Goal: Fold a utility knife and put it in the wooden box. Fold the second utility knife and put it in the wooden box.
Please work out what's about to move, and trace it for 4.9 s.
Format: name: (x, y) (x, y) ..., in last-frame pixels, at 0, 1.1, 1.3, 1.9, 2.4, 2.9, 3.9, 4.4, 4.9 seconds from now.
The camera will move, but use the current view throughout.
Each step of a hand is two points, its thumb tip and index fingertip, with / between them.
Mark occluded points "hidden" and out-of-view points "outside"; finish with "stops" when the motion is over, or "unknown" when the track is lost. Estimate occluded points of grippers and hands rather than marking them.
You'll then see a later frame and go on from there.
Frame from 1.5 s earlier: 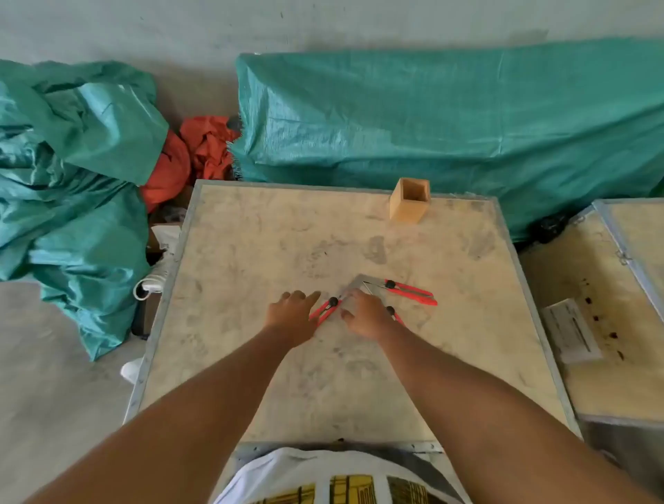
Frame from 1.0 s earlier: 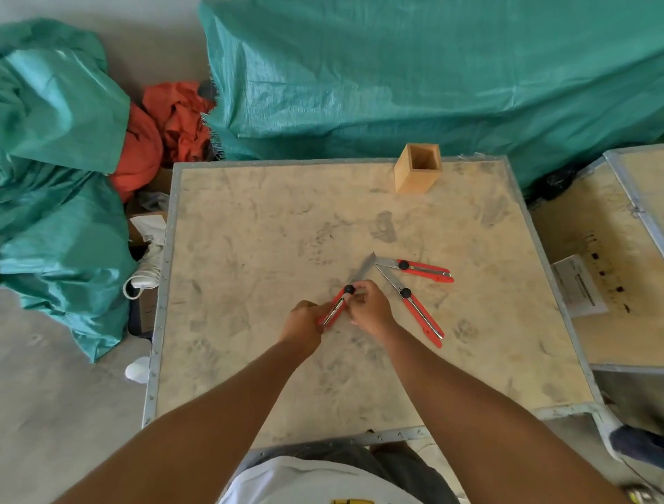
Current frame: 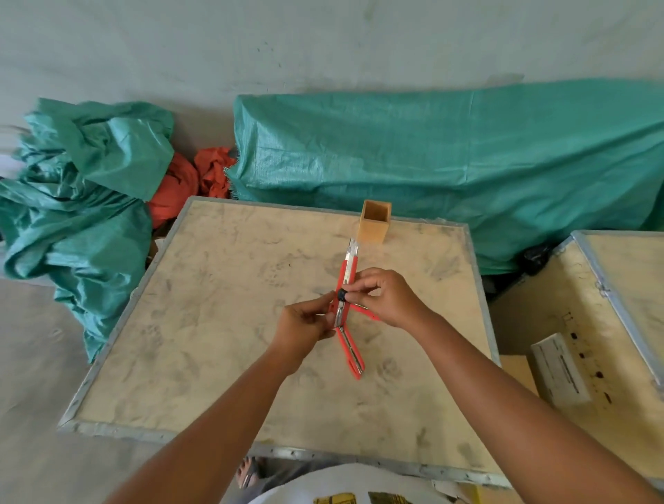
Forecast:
red utility knife: (345, 283) (335, 263) (336, 259) (368, 222) (387, 200) (381, 215) (385, 208) stops
red utility knife: (348, 346) (348, 346) (348, 346) (348, 346) (348, 346) (348, 346) (347, 340) (350, 345) (341, 331)
left hand: (333, 319)/(336, 297) (324, 308)/(329, 279) (321, 302)/(327, 274) (351, 249)/(360, 223) (366, 215)/(360, 194) (368, 218)/(368, 205) (353, 355)/(345, 339) (351, 368)/(357, 369) (341, 363)/(349, 338)
right hand: (348, 298)/(343, 288) (327, 300)/(326, 282) (325, 291)/(327, 280) (369, 222)/(367, 210) (389, 197)/(388, 190) (390, 206)/(387, 200) (353, 321)/(342, 313) (348, 332)/(342, 326) (343, 315)/(338, 306)

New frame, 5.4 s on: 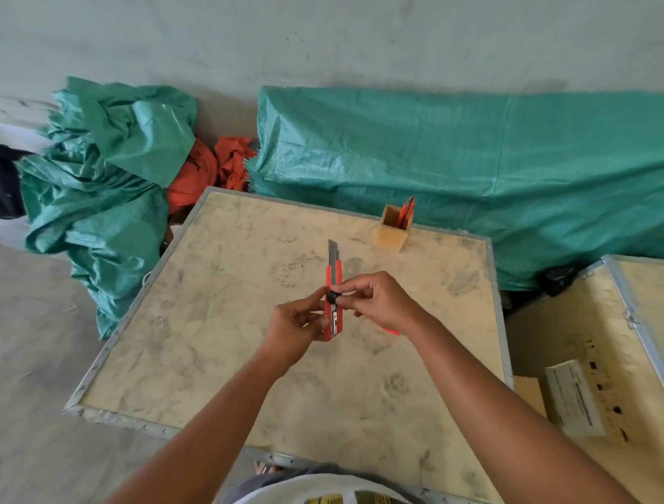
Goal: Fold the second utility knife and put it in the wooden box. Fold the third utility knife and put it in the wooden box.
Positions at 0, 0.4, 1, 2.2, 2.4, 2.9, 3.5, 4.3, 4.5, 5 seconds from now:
red utility knife: (333, 297) (318, 275) (314, 270) (419, 208) (415, 199) (398, 210) stops
red utility knife: (389, 329) (389, 329) (389, 329) (389, 329) (389, 329) (389, 329) (389, 329) (373, 319) (378, 299) (382, 289)
left hand: (324, 322)/(328, 290) (308, 305)/(312, 273) (295, 299)/(308, 268) (398, 225)/(411, 205) (394, 216)/(388, 193) (385, 231)/(385, 215) (373, 259)/(369, 245) (363, 311)/(359, 298) (373, 314)/(373, 294) (367, 313)/(378, 286)
right hand: (338, 303)/(331, 288) (322, 303)/(315, 288) (307, 295)/(307, 281) (424, 211)/(423, 194) (419, 202)/(418, 189) (403, 214)/(399, 203) (396, 262)/(392, 253) (386, 333)/(378, 319) (386, 315)/(382, 297) (396, 274)/(392, 260)

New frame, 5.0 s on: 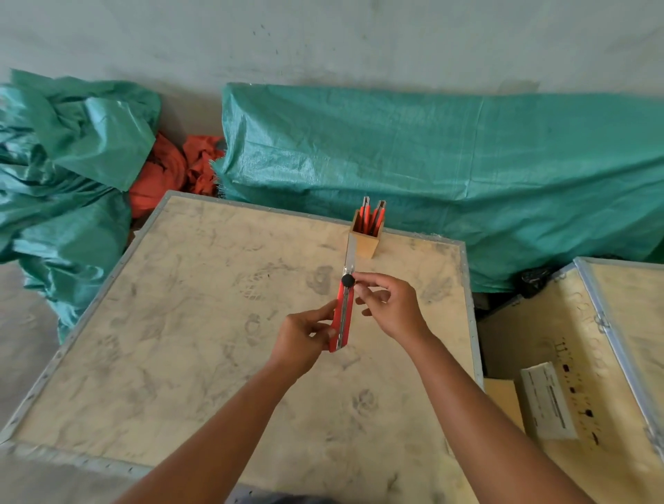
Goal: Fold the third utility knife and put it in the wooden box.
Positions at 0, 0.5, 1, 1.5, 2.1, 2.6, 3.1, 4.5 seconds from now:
red utility knife: (343, 306) (329, 305) (324, 291) (335, 282) (341, 279) (347, 268) (378, 210) (375, 220)
left hand: (328, 332)/(340, 302) (313, 330)/(327, 300) (311, 318)/(317, 288) (321, 315)/(330, 288) (324, 314)/(333, 285) (329, 303)/(342, 274) (358, 232)/(372, 212) (358, 232)/(360, 216)
right hand: (358, 289)/(355, 273) (341, 306)/(336, 293) (331, 320)/(319, 306) (340, 312)/(329, 298) (335, 312)/(337, 293) (347, 280)/(346, 265) (382, 218)/(382, 199) (381, 230)/(380, 216)

